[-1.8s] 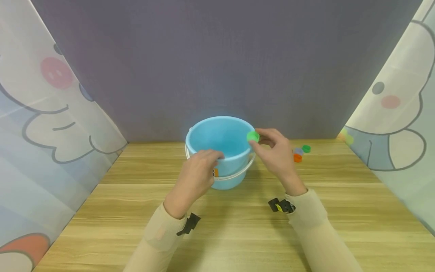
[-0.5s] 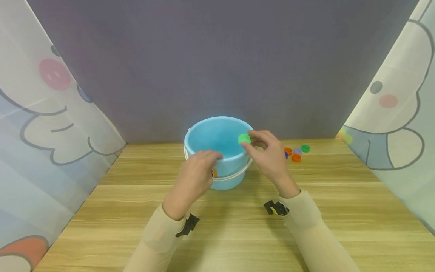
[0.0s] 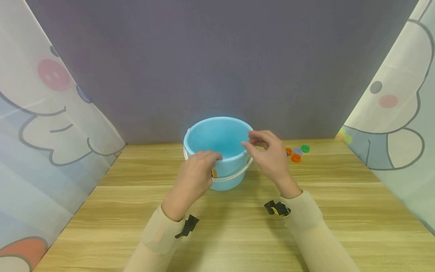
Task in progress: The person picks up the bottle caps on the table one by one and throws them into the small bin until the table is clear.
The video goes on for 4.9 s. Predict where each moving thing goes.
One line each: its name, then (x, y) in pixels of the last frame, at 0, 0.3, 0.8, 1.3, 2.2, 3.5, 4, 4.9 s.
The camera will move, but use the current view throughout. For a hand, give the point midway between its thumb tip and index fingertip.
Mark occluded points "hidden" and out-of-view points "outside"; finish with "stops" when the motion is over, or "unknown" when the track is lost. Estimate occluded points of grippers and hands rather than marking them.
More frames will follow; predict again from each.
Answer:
right hand: (246, 140) (248, 139) (252, 137) (257, 136) (266, 134) (272, 142) (273, 147) (274, 153)

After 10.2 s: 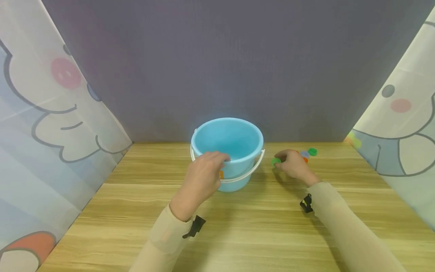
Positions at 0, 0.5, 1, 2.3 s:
light green bottle cap: (276, 161) (276, 160) (273, 159) (272, 150)
right hand: (278, 162) (278, 161) (276, 159) (276, 150)

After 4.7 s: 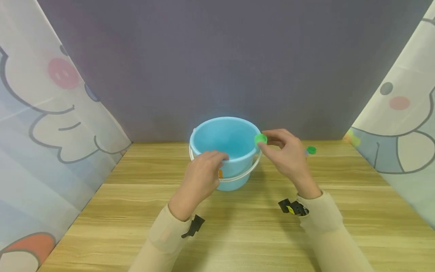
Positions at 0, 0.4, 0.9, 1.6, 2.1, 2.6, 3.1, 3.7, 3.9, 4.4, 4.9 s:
light green bottle cap: (261, 139) (257, 139) (256, 140) (252, 142) hidden hidden hidden hidden hidden hidden hidden
right hand: (262, 139) (258, 141) (257, 141) (252, 143) (252, 143) (252, 143) (255, 143) (264, 138) (267, 138) (274, 135) (280, 136)

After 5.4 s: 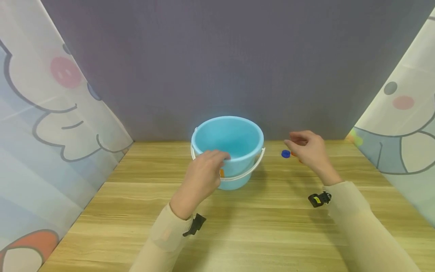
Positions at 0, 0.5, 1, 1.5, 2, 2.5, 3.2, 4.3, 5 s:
right hand: (291, 138) (294, 140) (297, 142) (299, 146) (304, 150) (307, 157) (306, 164) (307, 165) (304, 161)

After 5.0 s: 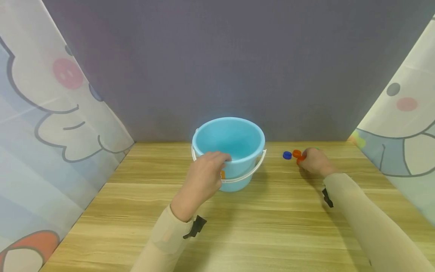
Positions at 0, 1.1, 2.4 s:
orange bottle cap: (300, 159) (299, 155) (287, 145)
right hand: (305, 162) (302, 160) (290, 146)

